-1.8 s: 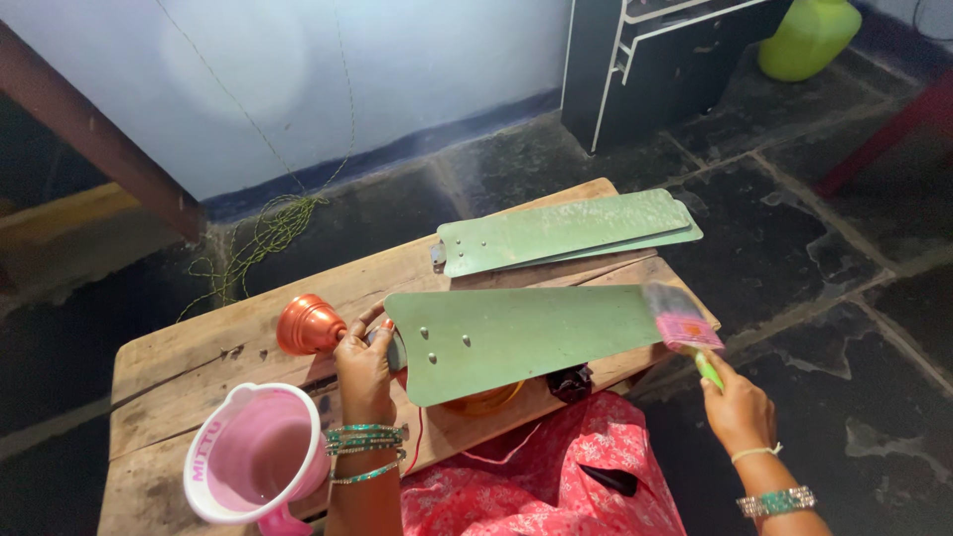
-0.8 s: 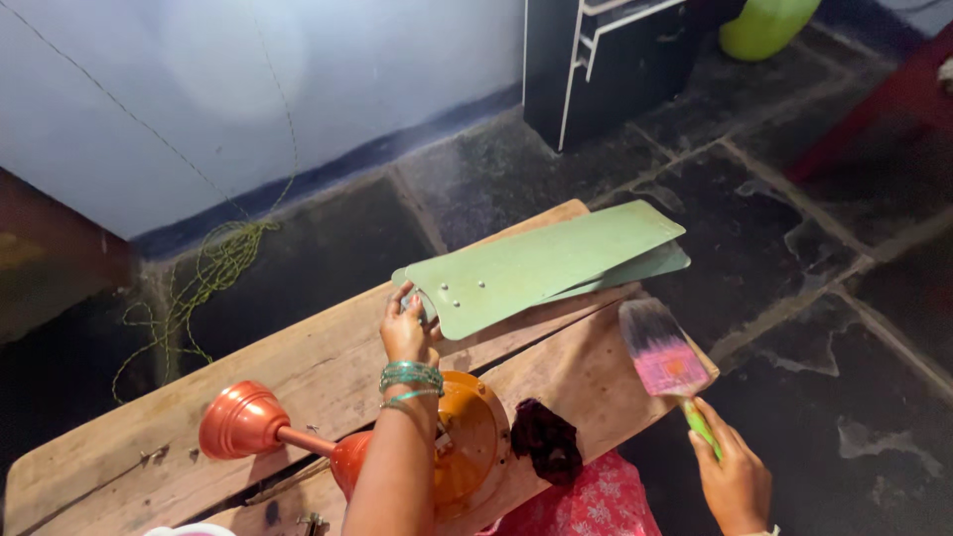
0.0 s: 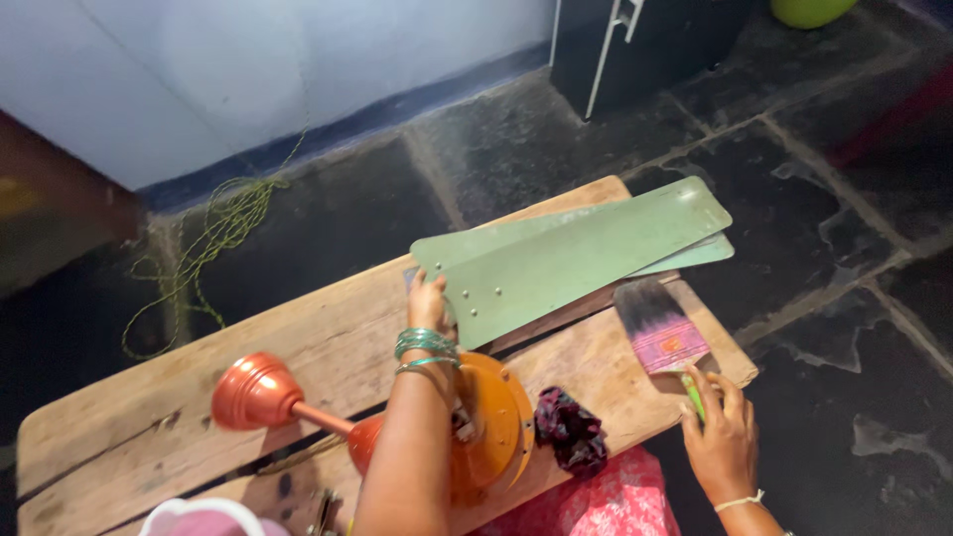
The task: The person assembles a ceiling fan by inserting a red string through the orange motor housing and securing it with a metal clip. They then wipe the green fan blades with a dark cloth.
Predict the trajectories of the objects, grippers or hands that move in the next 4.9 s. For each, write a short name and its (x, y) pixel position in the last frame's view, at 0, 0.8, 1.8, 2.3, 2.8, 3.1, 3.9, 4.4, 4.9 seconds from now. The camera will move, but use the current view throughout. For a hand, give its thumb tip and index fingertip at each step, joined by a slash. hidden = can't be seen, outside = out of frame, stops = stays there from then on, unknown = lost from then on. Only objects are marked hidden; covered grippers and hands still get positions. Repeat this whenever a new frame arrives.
dark crumpled cloth: (572, 432) (640, 444) (587, 384) stops
left hand: (438, 278)/(424, 262) outside outside (390, 519)/(385, 514) outside outside outside outside outside
right hand: (686, 411)/(692, 368) (656, 417)/(636, 412) (633, 447)/(614, 430) (618, 457)/(598, 448) outside outside outside outside outside

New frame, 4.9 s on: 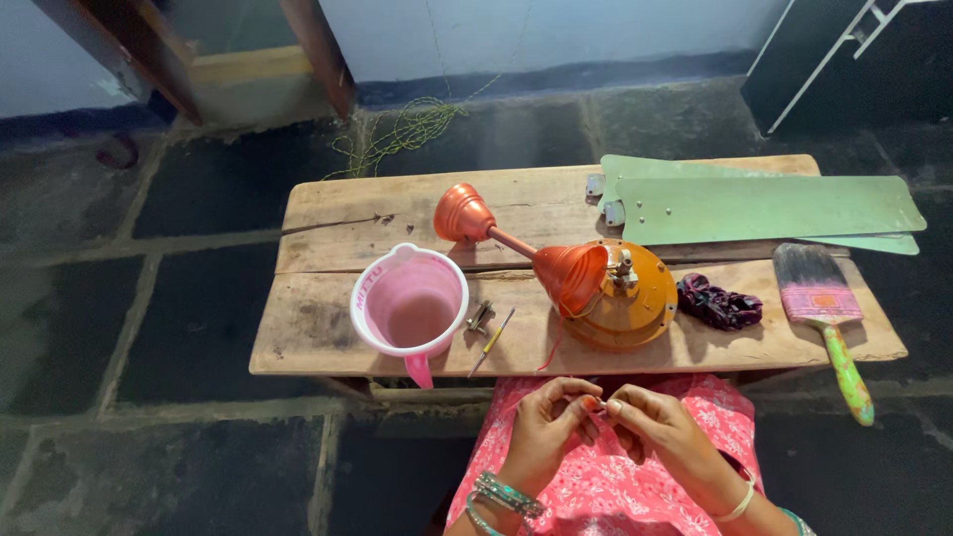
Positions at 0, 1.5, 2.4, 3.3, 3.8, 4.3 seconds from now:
orange fan downrod with two cone canopies: (515, 244) (515, 244) (543, 194) (523, 237) (535, 248) (536, 255)
small metal bolt: (599, 405) (640, 357) (665, 315) (663, 284) hidden hidden
left hand: (589, 398)/(596, 395) (507, 298)/(512, 282) (568, 207)/(560, 203) (520, 227)/(529, 233) (537, 245)/(544, 251) (534, 251)/(551, 258)
right hand: (612, 402)/(608, 421) (655, 366)/(646, 370) (680, 327)/(672, 323) (676, 289)/(659, 272) (610, 276)/(600, 280) (604, 298)/(607, 283)

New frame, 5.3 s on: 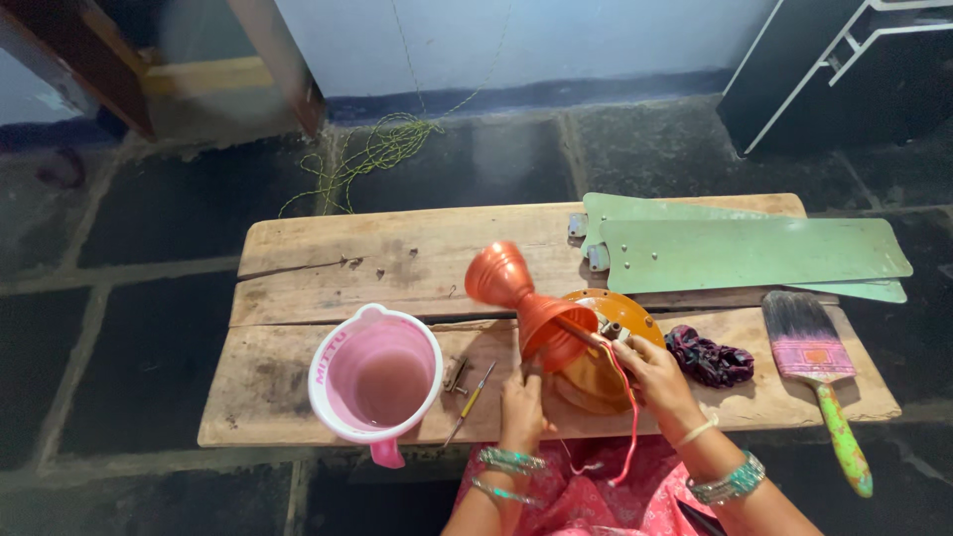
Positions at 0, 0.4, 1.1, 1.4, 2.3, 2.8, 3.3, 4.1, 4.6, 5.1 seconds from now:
orange fan downrod with two cone canopies: (527, 302) (545, 265) (527, 241) (579, 230) (600, 242) (594, 252) (584, 250) (605, 244) (605, 242) (600, 250)
small metal bolt: hidden hidden (667, 378) (670, 376) (645, 350) (643, 340) (637, 343) hidden hidden hidden
left hand: (539, 369)/(558, 374) (583, 329)/(593, 335) (589, 304)/(589, 301) (596, 284)/(590, 274) (612, 292)/(600, 270) (623, 306)/(611, 275) (605, 321)/(600, 286) (630, 322)/(628, 294) (620, 350)/(618, 326) (611, 320)/(597, 322)
right hand: (614, 346)/(607, 356) (637, 358)/(624, 356) (668, 388)/(663, 367) (674, 389)/(668, 373) (652, 355)/(649, 347) (648, 345)/(642, 336) (645, 351)/(638, 344) (623, 327)/(663, 272) (635, 331)/(652, 276) (668, 308)/(662, 279)

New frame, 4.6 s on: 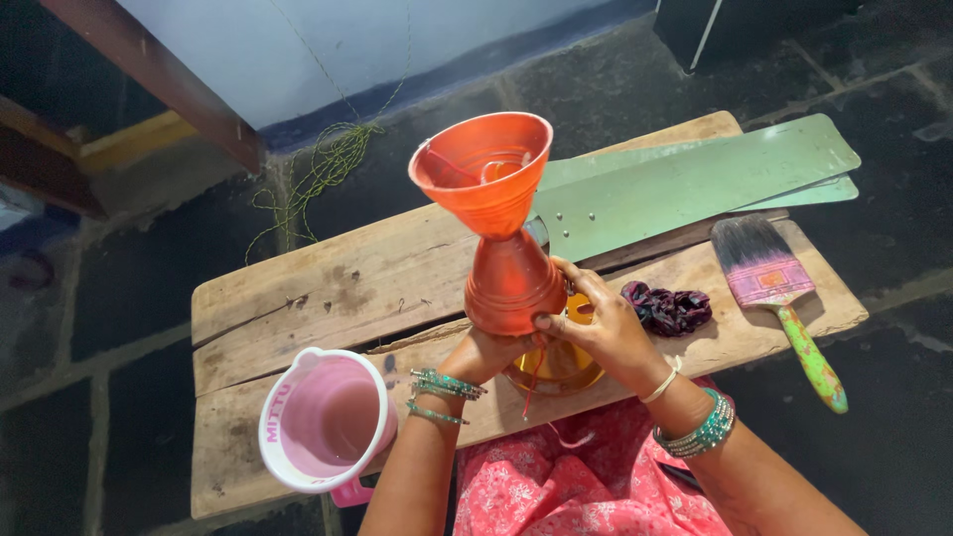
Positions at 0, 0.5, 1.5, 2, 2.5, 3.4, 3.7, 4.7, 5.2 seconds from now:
orange fan downrod with two cone canopies: (502, 235) (505, 241) (532, 250) (536, 251) (527, 257) (539, 263) (531, 256) (540, 259) (537, 266)
left hand: (545, 338)/(543, 313) (531, 310)/(527, 312) (534, 318)/(524, 309) (533, 317)/(528, 301) (535, 340)/(528, 317) (528, 310)/(525, 314) (522, 311)/(524, 311) (518, 310)/(524, 318) (523, 312)/(516, 305)
right hand: (539, 322)/(552, 259) (576, 287)/(569, 257) (569, 319)/(563, 306) (569, 316)/(567, 308) (568, 307)/(561, 306) (570, 301)/(561, 311) (564, 313)/(556, 299) (558, 319)/(563, 313) (555, 323)/(557, 319)

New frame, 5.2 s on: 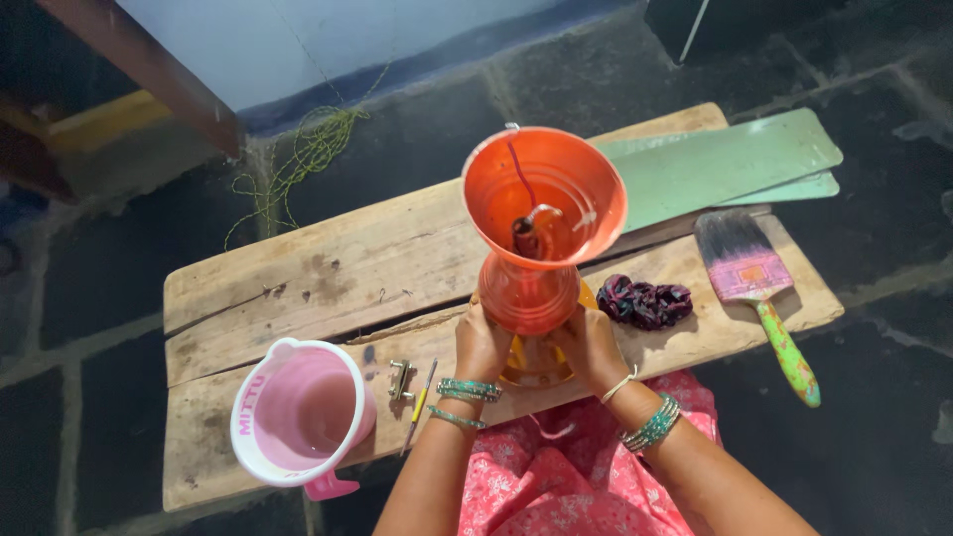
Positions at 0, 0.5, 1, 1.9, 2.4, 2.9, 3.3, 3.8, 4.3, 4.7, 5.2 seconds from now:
orange fan downrod with two cone canopies: (533, 264) (546, 272) (545, 263) (533, 266) (533, 266) (536, 248) (532, 258) (543, 259) (537, 264) (524, 242) (515, 240)
left hand: (516, 309)/(508, 301) (514, 311)/(510, 300) (496, 333)/(498, 317) (500, 394)/(522, 383) (518, 358)/(510, 338) (511, 348)/(495, 311) (556, 327)/(544, 312) (537, 317)/(524, 301) (552, 341)/(523, 308) (520, 304)/(523, 296) (486, 301)/(504, 291)
right hand: (548, 321)/(550, 316) (559, 307)/(559, 292) (558, 350)/(557, 339) (555, 426)/(550, 419) (601, 326)/(590, 322) (593, 306)/(582, 300) (584, 320)/(573, 319) (577, 331)/(566, 327) (577, 325)/(565, 321) (571, 324)/(563, 324) (567, 281)/(559, 275)

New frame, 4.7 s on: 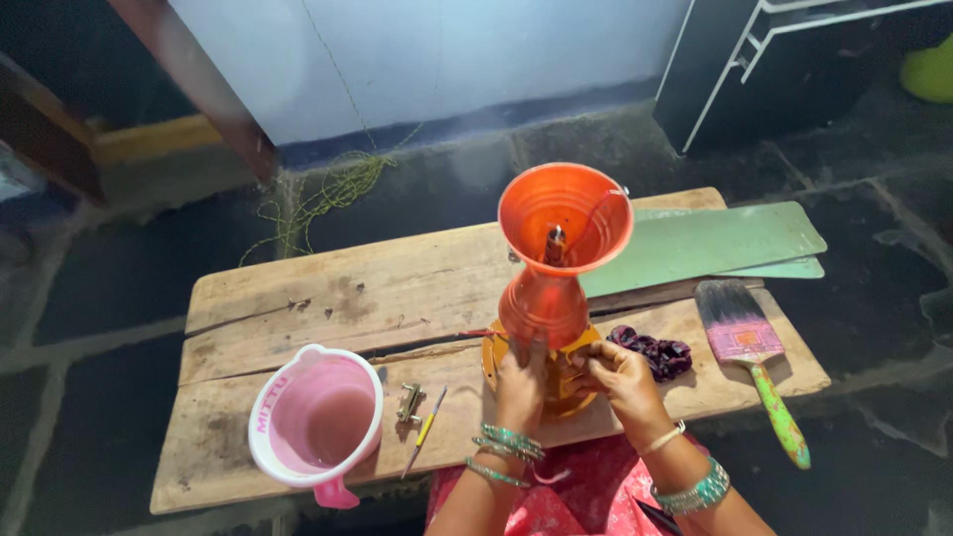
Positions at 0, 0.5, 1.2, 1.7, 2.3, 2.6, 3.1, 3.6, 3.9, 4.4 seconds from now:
orange fan downrod with two cone canopies: (551, 274) (539, 274) (536, 277) (534, 281) (536, 287) stops
left hand: (540, 331)/(542, 326) (510, 324)/(523, 321) (510, 319)/(525, 312) (508, 320)/(528, 316) (510, 318)/(529, 313) (509, 317)/(528, 314) (513, 324)/(523, 312) (509, 323)/(527, 320) stops
right hand: (583, 357)/(575, 357) (580, 319)/(573, 313) (574, 323)/(568, 311) (565, 321)/(559, 313) (562, 314)/(555, 308) (567, 327)/(568, 316) (578, 383)/(584, 362) (566, 405)/(580, 399) (590, 367)/(589, 362) (572, 328)/(566, 314)

